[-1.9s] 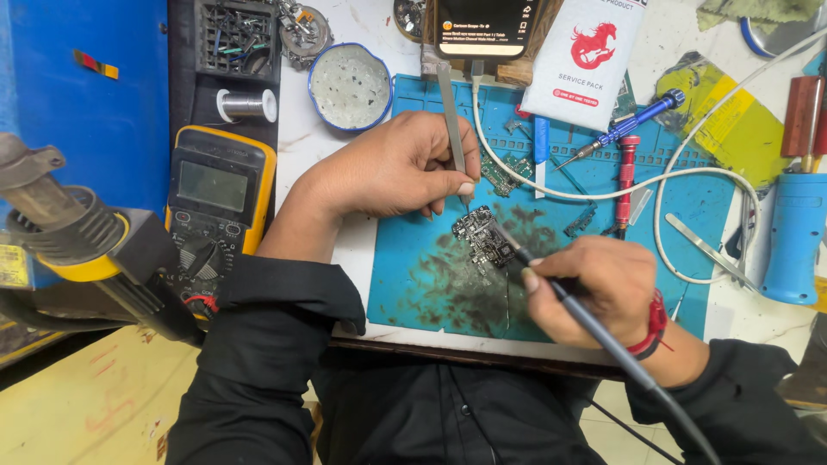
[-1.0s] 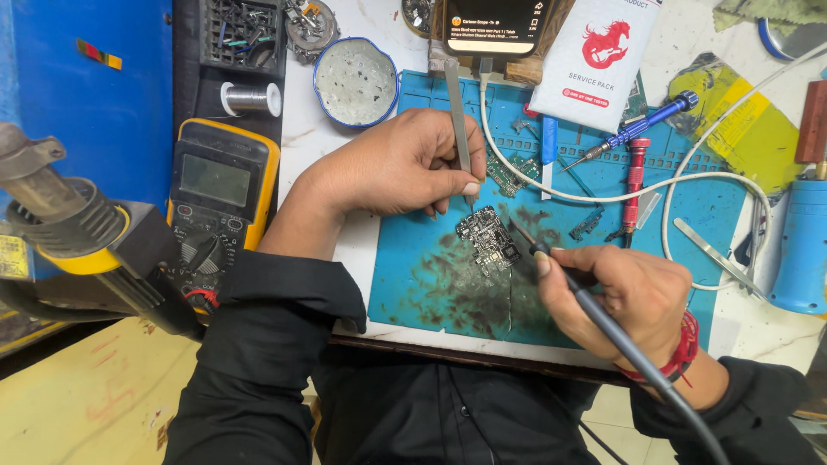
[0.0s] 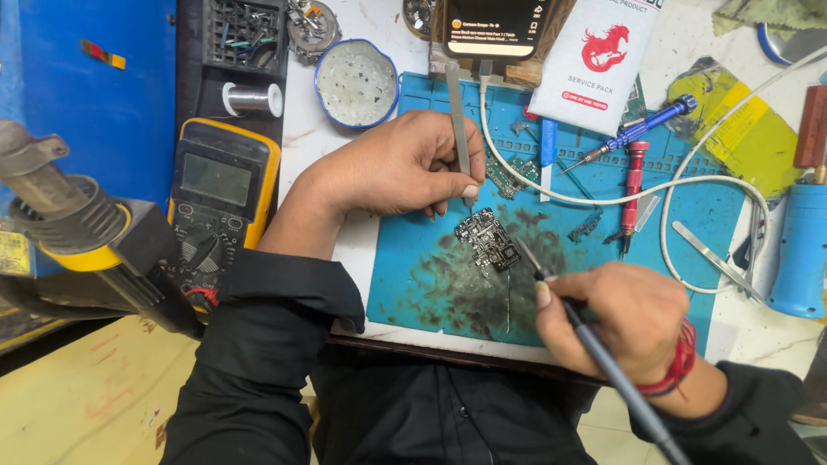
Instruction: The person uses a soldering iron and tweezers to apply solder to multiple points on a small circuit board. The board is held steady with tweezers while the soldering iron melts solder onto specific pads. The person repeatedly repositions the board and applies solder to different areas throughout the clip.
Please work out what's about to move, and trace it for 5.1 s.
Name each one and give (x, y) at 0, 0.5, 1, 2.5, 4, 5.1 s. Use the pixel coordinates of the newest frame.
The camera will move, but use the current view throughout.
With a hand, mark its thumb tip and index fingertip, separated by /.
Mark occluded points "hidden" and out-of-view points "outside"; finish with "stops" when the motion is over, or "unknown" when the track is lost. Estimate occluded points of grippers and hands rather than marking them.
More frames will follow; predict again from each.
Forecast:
soldering iron with dark grey handle: (592, 344) outside outside outside outside outside
metal tweezers: (459, 130) (718, 71) (721, 82) (699, 63) (734, 32) (764, 40)
left hand: (477, 178)/(479, 164) (734, 139)/(731, 126) (724, 144)/(723, 130) (698, 126)/(697, 113) (738, 99)/(736, 86) (773, 105)/(771, 92)
right hand: (545, 284)/(559, 287) (788, 227)/(817, 215) (788, 224)/(809, 216) (745, 202)/(768, 191) (780, 173)/(803, 163) (814, 179)/outside

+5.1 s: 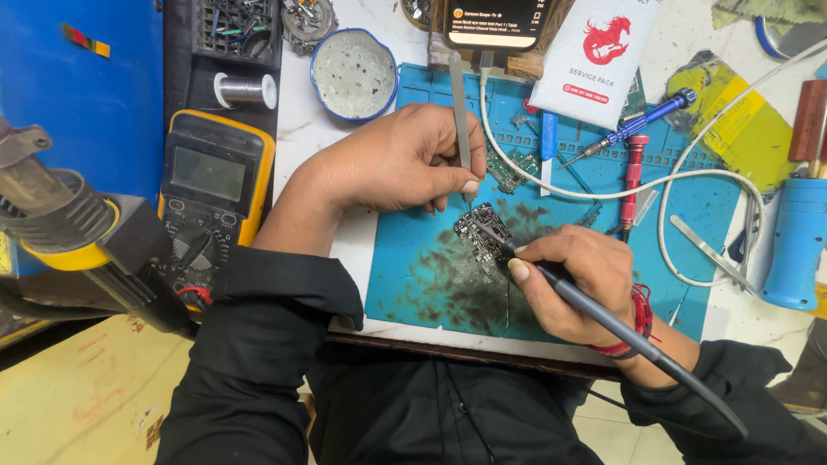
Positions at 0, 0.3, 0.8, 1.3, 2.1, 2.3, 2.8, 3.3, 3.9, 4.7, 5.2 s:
soldering iron with dark grey handle: (588, 305) (592, 335) (592, 347) (599, 369) (613, 395) (616, 399) (620, 413) (619, 421) (629, 420) (628, 412) (623, 420)
metal tweezers: (461, 125) (468, 156) (470, 169) (477, 187) (495, 215) (499, 221) (503, 237) (505, 244) (513, 238) (512, 228) (508, 237)
left hand: (478, 189)/(480, 175) (481, 217)/(482, 203) (482, 232)/(482, 217) (489, 245)/(490, 230) (506, 270)/(506, 255) (509, 277)/(508, 262) (515, 292)/(516, 277) (515, 299)/(516, 283) (523, 293)/(524, 278) (521, 285)/(522, 270) (518, 294)/(519, 279)
right hand: (521, 263)/(534, 257) (523, 288)/(535, 285) (524, 300)/(537, 298) (529, 317)/(543, 314) (542, 342)/(556, 339) (544, 346)/(558, 344) (551, 360)/(565, 359) (552, 367)/(567, 366) (560, 364)/(575, 363) (557, 357)/(574, 356) (557, 365)/(573, 363)

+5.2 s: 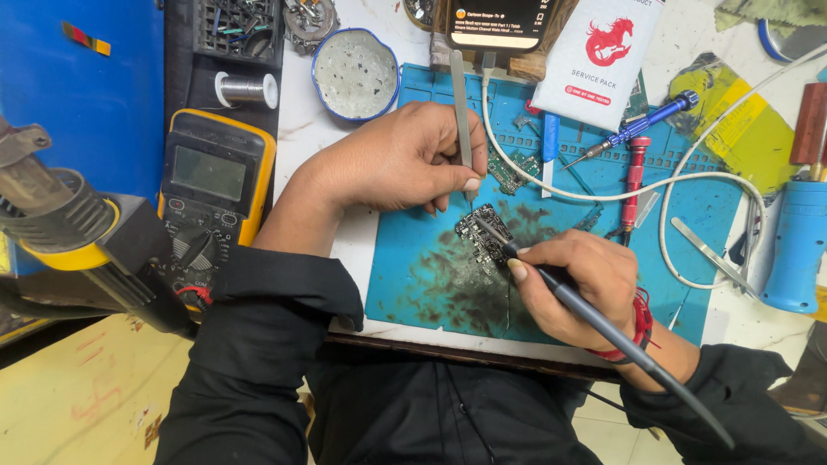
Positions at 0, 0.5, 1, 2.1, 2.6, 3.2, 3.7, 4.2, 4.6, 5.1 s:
soldering iron with dark grey handle: (580, 310) (613, 321) (580, 319) (581, 328) (591, 338) (596, 343) (622, 354) stops
metal tweezers: (463, 124) (464, 134) (459, 137) (462, 152) (474, 164) (489, 157) (509, 167) stops
left hand: (474, 187)/(476, 173) (475, 195)/(477, 180) (470, 200)/(472, 185) (474, 213)/(475, 198) (486, 221)/(487, 207) (499, 214)/(502, 199) (518, 224)/(521, 210) (516, 221)/(519, 207) stops
right hand: (515, 263)/(530, 257) (534, 277)/(557, 265) (501, 281)/(523, 265) (503, 292)/(524, 275) (514, 300)/(533, 283) (524, 302)/(532, 286) (546, 309)/(559, 294) stops

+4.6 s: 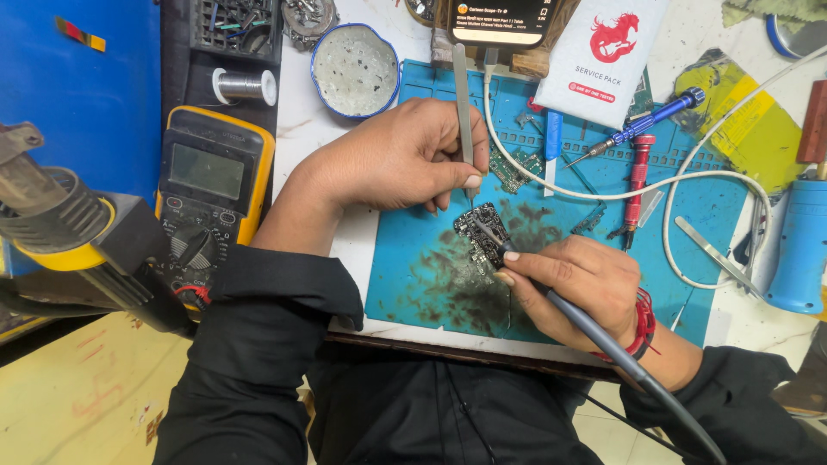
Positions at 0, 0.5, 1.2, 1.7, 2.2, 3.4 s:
soldering iron with dark grey handle: (575, 314) (574, 316) (575, 323) (578, 329) (580, 326) (598, 336)
metal tweezers: (465, 120) (464, 119) (465, 124) (467, 126) (468, 123) (480, 134)
left hand: (476, 180)/(477, 168) (475, 176)/(476, 164) (475, 181)/(477, 170) (478, 186)/(478, 173) (480, 183)/(480, 171) (492, 194)/(493, 181)
right hand: (506, 272)/(512, 254) (505, 272)/(511, 255) (506, 277)/(511, 258) (508, 281)/(512, 264) (509, 280)/(515, 263) (523, 288)/(530, 272)

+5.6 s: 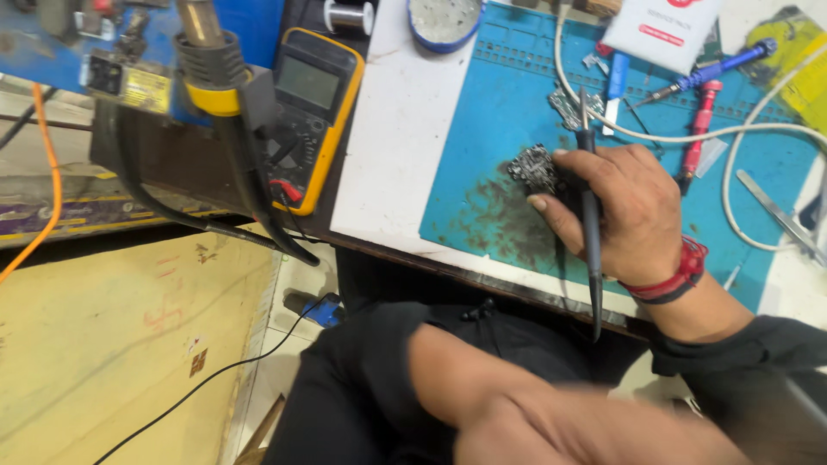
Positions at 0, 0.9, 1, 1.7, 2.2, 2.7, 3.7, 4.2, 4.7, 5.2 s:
soldering iron with dark grey handle: (591, 213) (596, 221) (599, 217) (604, 211) (650, 221) (670, 239) (658, 240) (659, 244) (663, 256) (662, 258)
metal tweezers: hidden (376, 62) (381, 34) (394, 23) (399, 80) (473, 179) (476, 178) (479, 181) (482, 186) (479, 188)
small black circuit board: (535, 171) (530, 181) (532, 181) (539, 176) (555, 198) stops
left hand: (681, 424)/outside (423, 51)/(417, 28) (425, 26)/(419, 6) (437, 12)/outside (452, 76)/(452, 65) (517, 177)/(517, 168) (522, 177)/(518, 169) (525, 179)/(524, 172) (527, 185)/(525, 180) (525, 187)/(524, 183)
right hand: (538, 197)/(563, 154) (542, 203)/(562, 154) (544, 203)/(565, 155) (549, 205)/(571, 153) (606, 181)/(629, 153) (596, 201)/(597, 191) (589, 210)/(592, 200) (591, 215)/(596, 205) (596, 222)/(599, 211) (593, 225)/(597, 215)

